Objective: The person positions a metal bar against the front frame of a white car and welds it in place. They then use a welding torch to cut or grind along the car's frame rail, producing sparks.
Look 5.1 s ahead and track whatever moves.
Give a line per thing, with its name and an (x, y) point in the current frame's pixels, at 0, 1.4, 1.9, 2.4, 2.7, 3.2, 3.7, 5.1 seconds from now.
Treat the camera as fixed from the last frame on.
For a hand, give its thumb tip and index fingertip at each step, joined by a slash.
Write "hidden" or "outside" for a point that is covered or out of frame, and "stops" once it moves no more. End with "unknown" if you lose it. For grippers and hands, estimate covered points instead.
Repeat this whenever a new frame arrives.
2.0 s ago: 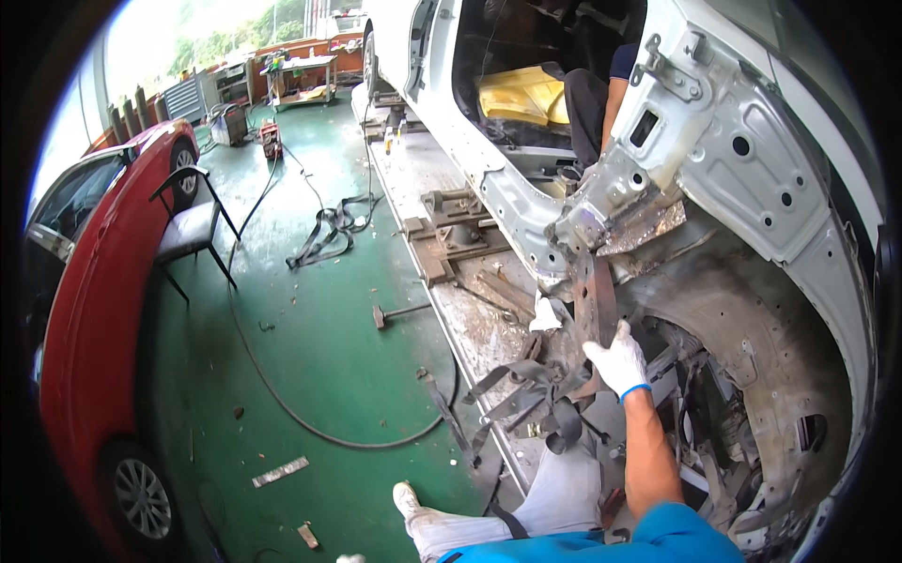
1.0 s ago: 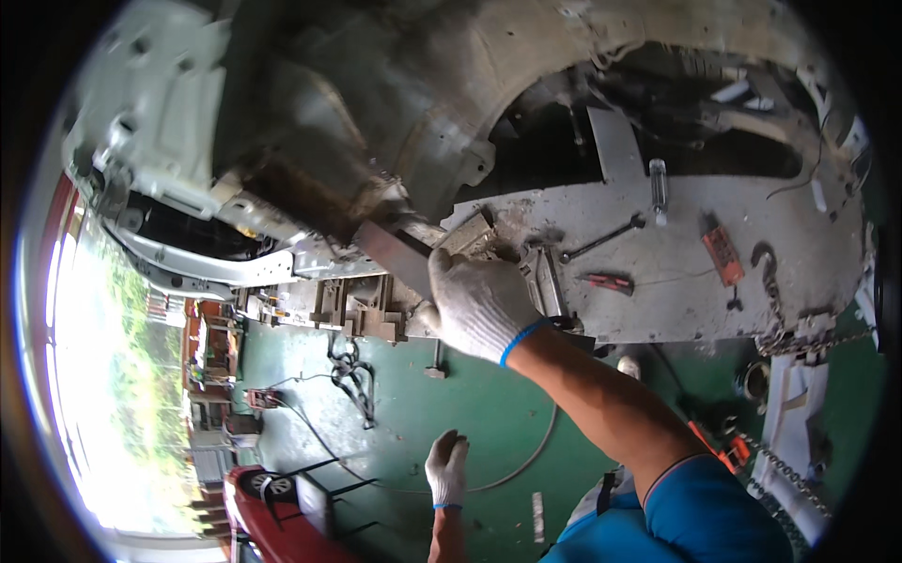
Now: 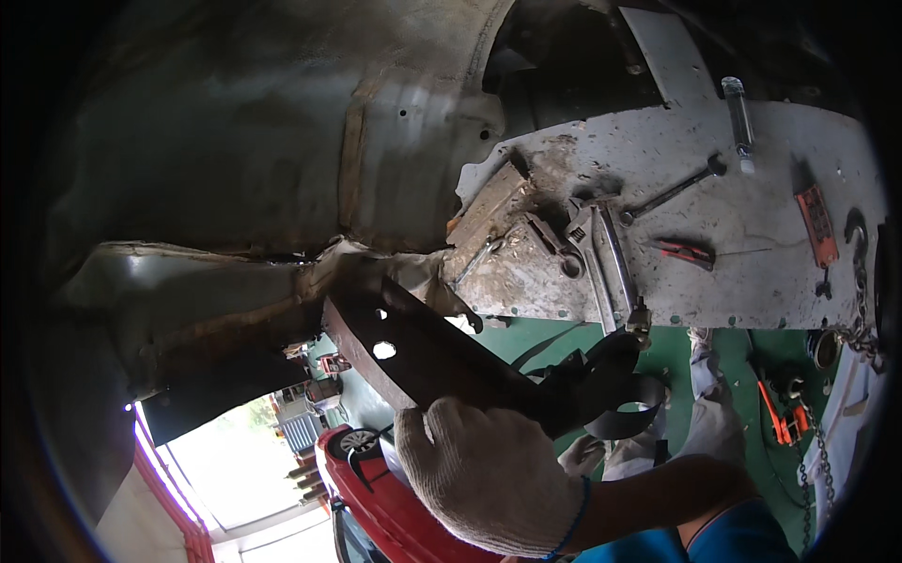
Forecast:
left hand: (598, 453)/(596, 438) (544, 433)/(547, 423) (592, 450)/(591, 440) (579, 417)/(581, 412) (570, 395)/(571, 392) (616, 390)/(622, 374) (606, 309)/(631, 299) (648, 350)/(635, 315)
right hand: (409, 468)/(425, 422) (672, 304)/(681, 291) (725, 446)/(741, 441) (702, 526)/(706, 516) (705, 453)/(728, 444) (718, 256)/(720, 245) (688, 296)/(693, 289) (630, 347)/(617, 332)

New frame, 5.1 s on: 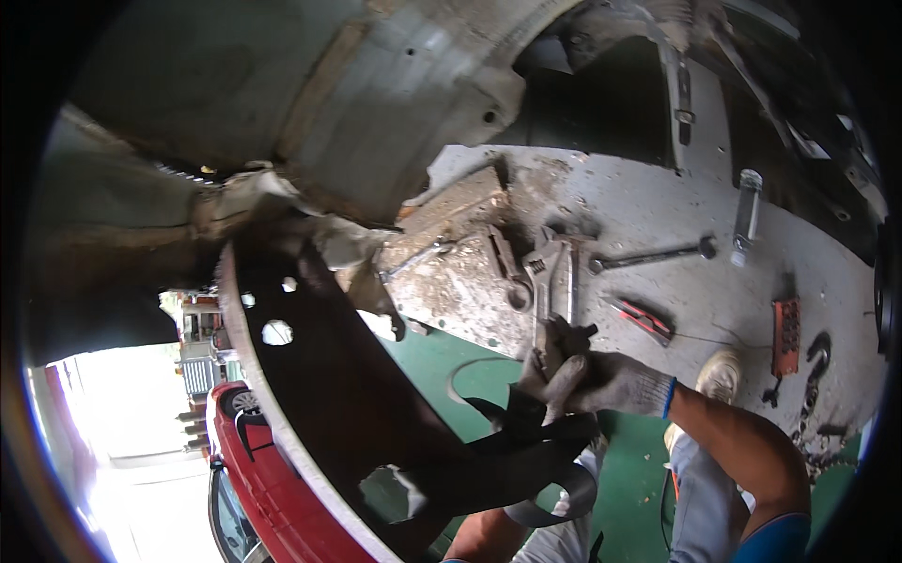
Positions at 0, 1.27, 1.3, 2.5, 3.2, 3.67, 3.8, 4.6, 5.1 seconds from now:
left hand: (585, 413)/(581, 372) (565, 454)/(565, 448) (565, 453)/(566, 448) outside (433, 541)/(437, 543) (412, 541)/(418, 541) (395, 541)/(400, 543) (367, 397)/(373, 390) (353, 374)/(356, 363)
right hand: (567, 405)/(555, 384) (594, 368)/(598, 371) (595, 368)/(600, 372) (676, 492)/(678, 499) (517, 453)/(525, 459) (458, 426)/(472, 432) (443, 416)/(455, 423) (448, 318)/(458, 320) (422, 277)/(428, 269)

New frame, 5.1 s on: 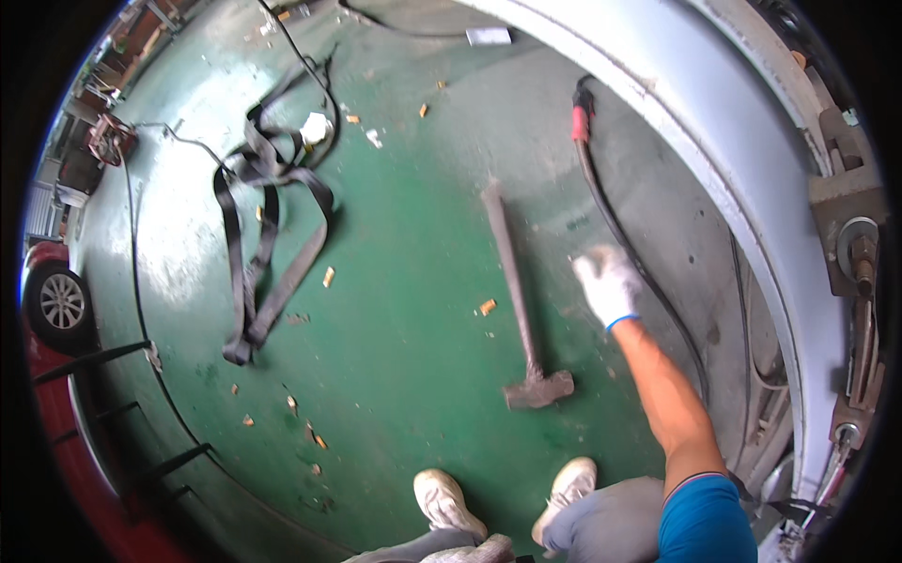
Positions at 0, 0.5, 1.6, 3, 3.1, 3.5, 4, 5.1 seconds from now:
long-handled sledgehammer: (520, 312) (486, 353) stops
welding torch with black and red handle: (582, 110) (599, 189) hidden hidden hidden hidden hidden hidden
left hand: outside/(496, 546) (525, 458)/(503, 439) unknown
right hand: (580, 272)/(595, 261) (612, 410)/(614, 391) unknown

